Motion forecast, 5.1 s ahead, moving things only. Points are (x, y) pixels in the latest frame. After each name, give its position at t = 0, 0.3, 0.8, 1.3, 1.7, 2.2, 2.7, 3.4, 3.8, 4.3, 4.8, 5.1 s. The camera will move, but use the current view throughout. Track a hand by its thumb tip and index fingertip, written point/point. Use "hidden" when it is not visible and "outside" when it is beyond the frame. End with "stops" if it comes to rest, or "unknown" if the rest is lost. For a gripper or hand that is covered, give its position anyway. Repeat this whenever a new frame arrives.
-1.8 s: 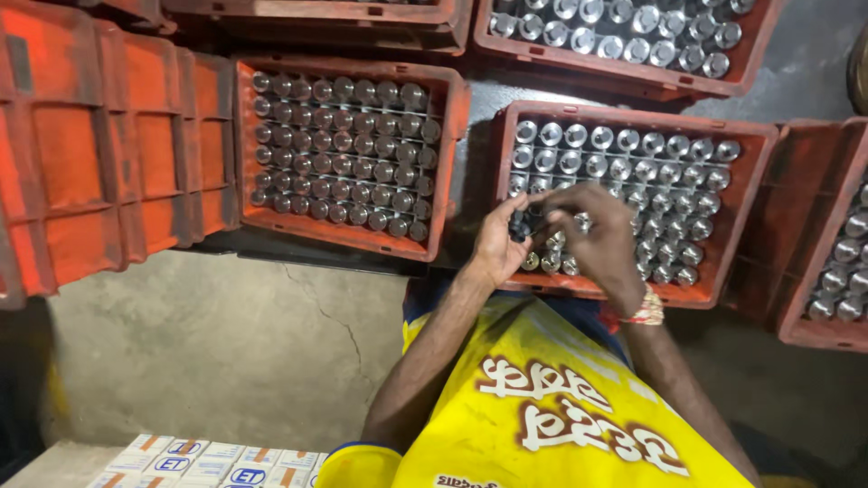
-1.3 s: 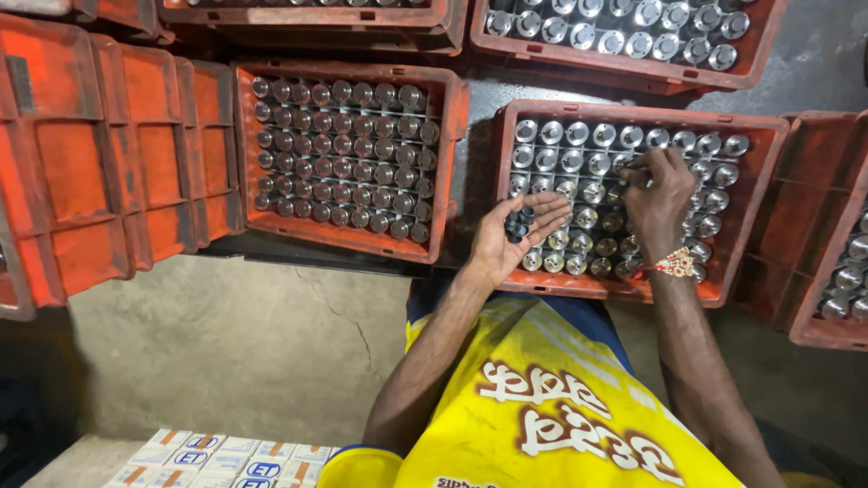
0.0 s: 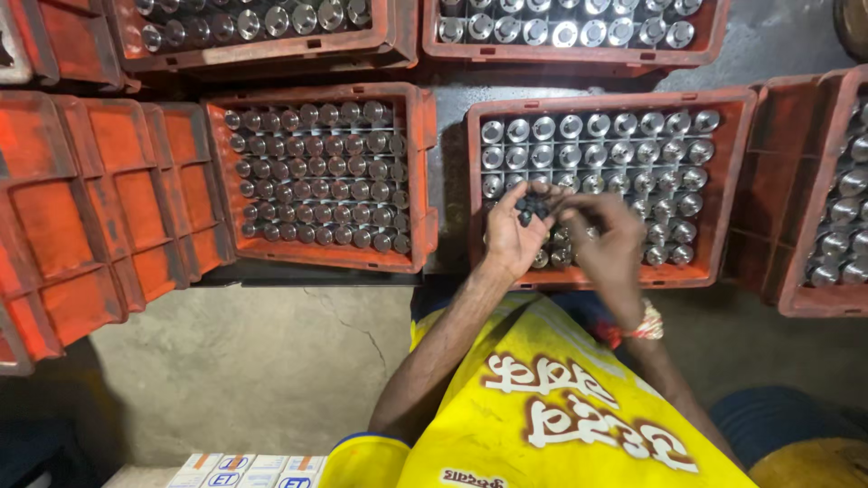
handful of small black plugs: (530, 209) (523, 207) (517, 221) (513, 224) (514, 227) (503, 226) (523, 236) (516, 235) (512, 233) (503, 240) stops
left hand: (520, 184)/(539, 190) (514, 186)/(527, 194) (507, 197)/(521, 203) (508, 200)/(540, 189) (510, 205)/(539, 197) (500, 200)/(529, 194) (527, 203)/(561, 198) (514, 203)/(552, 204) (508, 202)/(543, 201) (499, 210)/(534, 209) (507, 210)/(539, 211) (507, 212)/(540, 213)
right hand: (570, 215)/(573, 201) (634, 155)/(634, 145) (636, 150)/(642, 157) (534, 241)/(537, 227) (619, 189)/(624, 187) (632, 171)/(641, 177) (543, 236)/(546, 224) (611, 175)/(622, 171) (621, 206)/(616, 186) (622, 192)/(628, 186) (667, 185)/(672, 181) (669, 162)/(675, 158)

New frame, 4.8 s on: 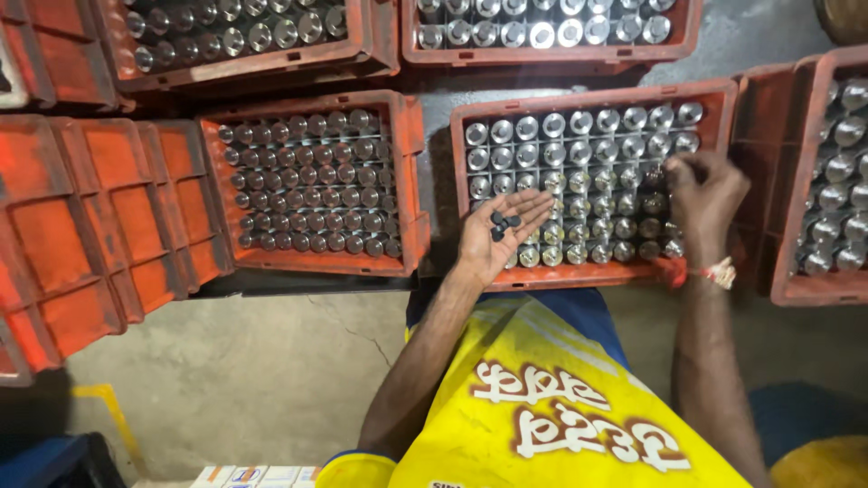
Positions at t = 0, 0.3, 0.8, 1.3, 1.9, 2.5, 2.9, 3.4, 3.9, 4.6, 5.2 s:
handful of small black plugs: (503, 224) (503, 227) (498, 225) (527, 223) (513, 221) (484, 247) (456, 259) (447, 260) (455, 244) (480, 232) (462, 233)
left hand: (501, 195)/(534, 194) (501, 197)/(535, 196) (492, 194)/(529, 188) (530, 192)/(567, 194) (511, 194)/(540, 194) (482, 220)/(513, 209) (447, 233)/(471, 228) (437, 235)/(459, 229) (439, 217)/(461, 211) (462, 218)/(478, 219) (449, 219)/(470, 214)
right hand: (667, 162)/(672, 158) (670, 139)/(676, 134) (668, 140)/(677, 133) (576, 225)/(577, 215) (700, 157)/(703, 147) (493, 241)/(488, 225) (498, 185)/(505, 178) (507, 184)/(503, 183) (470, 228)/(466, 219) (497, 233)/(502, 227) (511, 179)/(507, 178)

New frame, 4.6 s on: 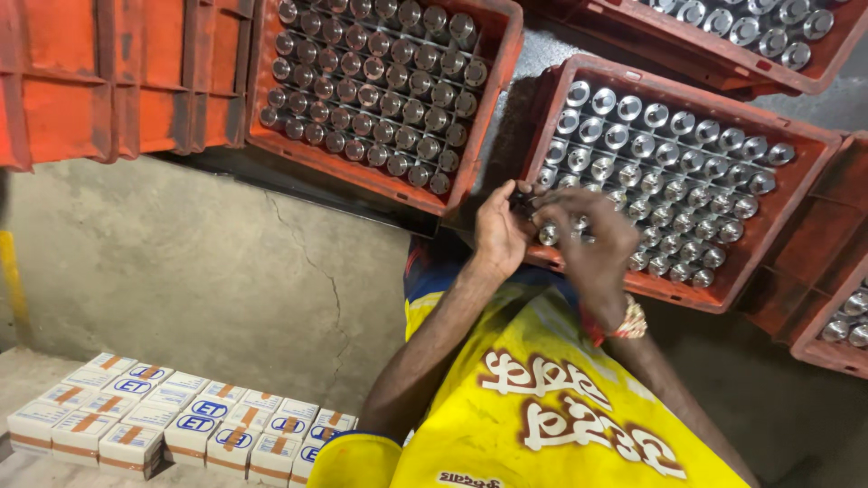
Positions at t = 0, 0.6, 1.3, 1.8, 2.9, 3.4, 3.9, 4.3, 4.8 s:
handful of small black plugs: (519, 202) (502, 196) (516, 201) (518, 194) (530, 196) hidden hidden hidden hidden
left hand: (506, 180)/(523, 187) (495, 177)/(518, 180) (511, 176)/(544, 181) (514, 170)/(544, 172) (530, 180)/(553, 189) (543, 180)/(570, 199) (550, 182)/(586, 192) (542, 179)/(576, 192) (529, 193)/(546, 199)
right hand: (552, 206)/(560, 201) (578, 158)/(576, 155) (598, 175)/(611, 174) (601, 186)/(595, 172) (635, 174)/(640, 174) (569, 205)/(570, 193) (650, 186)/(659, 188) (638, 212)/(641, 200) outside

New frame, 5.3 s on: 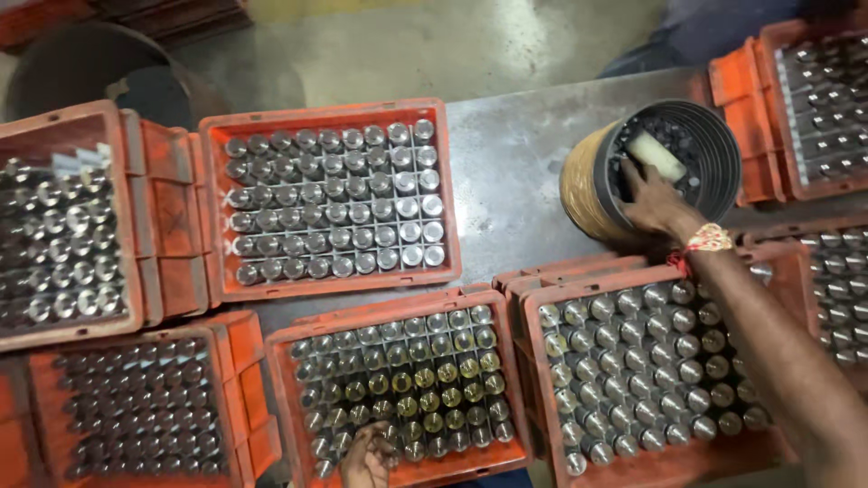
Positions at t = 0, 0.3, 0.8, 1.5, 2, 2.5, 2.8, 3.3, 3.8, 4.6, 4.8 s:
handful of small black plugs: hidden hidden hidden (636, 164) (426, 396) (343, 468) (360, 446) (352, 449) (353, 436) (363, 443) (343, 450)
left hand: (365, 428)/(384, 420) (377, 418)/(394, 412) (370, 427)/(386, 419) (385, 393)/(397, 386) (408, 351)/(442, 337) (339, 408)/(364, 413) (344, 416)/(366, 419) (339, 422)/(358, 425) (338, 409)/(361, 405) (347, 417)/(371, 413) (330, 425)/(354, 418)
right hand: (602, 198)/(617, 148) (587, 186)/(597, 164) (572, 164)/(560, 174) (630, 119)/(622, 139) (433, 373)/(420, 370) (306, 463)/(310, 465) (350, 475)/(367, 469) (442, 380)/(445, 378) (372, 442)/(366, 437) (482, 377)/(478, 374) (464, 356)/(464, 354)

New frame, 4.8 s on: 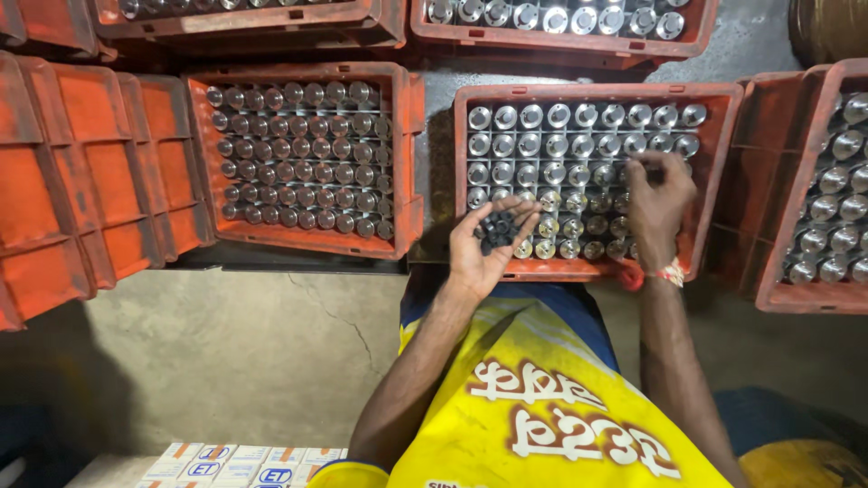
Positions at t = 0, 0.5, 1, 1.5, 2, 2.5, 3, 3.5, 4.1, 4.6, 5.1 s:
handful of small black plugs: (498, 229) (481, 232) (492, 231) (503, 203) (491, 179) (508, 183) (498, 208) (498, 216) (513, 211) (522, 221) (508, 217)
left hand: (487, 204)/(515, 201) (468, 209)/(494, 203) (480, 207)/(506, 204) (495, 175)/(520, 177) (474, 153)/(498, 152) (498, 154)/(526, 159) (483, 186)/(504, 191) (485, 192)/(502, 197) (499, 186)/(527, 185) (511, 194)/(544, 190) (500, 193)/(527, 191)
right hand: (638, 164)/(639, 162) (598, 98)/(609, 102) (628, 179)/(643, 170) (608, 159)/(620, 154) (496, 205)/(499, 194) (501, 211)/(514, 196) (544, 251)/(546, 243) (670, 177)/(675, 170) (640, 164)/(653, 171) (596, 224)/(590, 209) (687, 194)/(696, 156)

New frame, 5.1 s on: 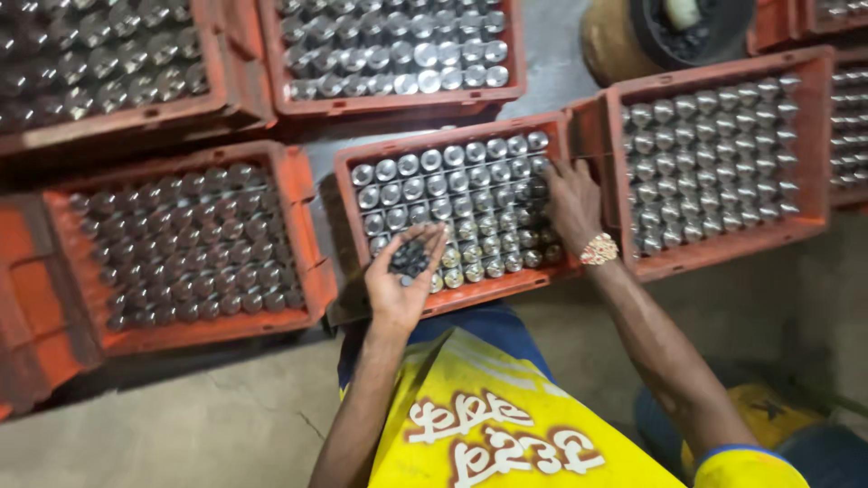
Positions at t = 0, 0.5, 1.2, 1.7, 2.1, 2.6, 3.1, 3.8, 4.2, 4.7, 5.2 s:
handful of small black plugs: (410, 259) (408, 260) (389, 275) (370, 290) (350, 301) (345, 292) (372, 287) (363, 280) (370, 281) (370, 282) (384, 279)
left hand: (397, 239)/(420, 231) (395, 239)/(416, 234) (369, 258)/(393, 249) (349, 276)/(368, 268) (329, 289)/(343, 280) (324, 280)/(338, 267) (350, 273)/(370, 261) (340, 266)/(360, 246) (351, 267)/(371, 249) (352, 266)/(372, 250) (371, 258)/(396, 239)
right hand: (553, 204)/(548, 172) (544, 189)/(526, 165) (399, 299)/(407, 289) (387, 321)/(386, 311) (405, 249)/(396, 245) (389, 273)/(381, 262) (386, 306)/(383, 300) (395, 271)/(394, 259) (423, 265)/(421, 255) (452, 236)/(447, 233) (386, 285)/(378, 274)

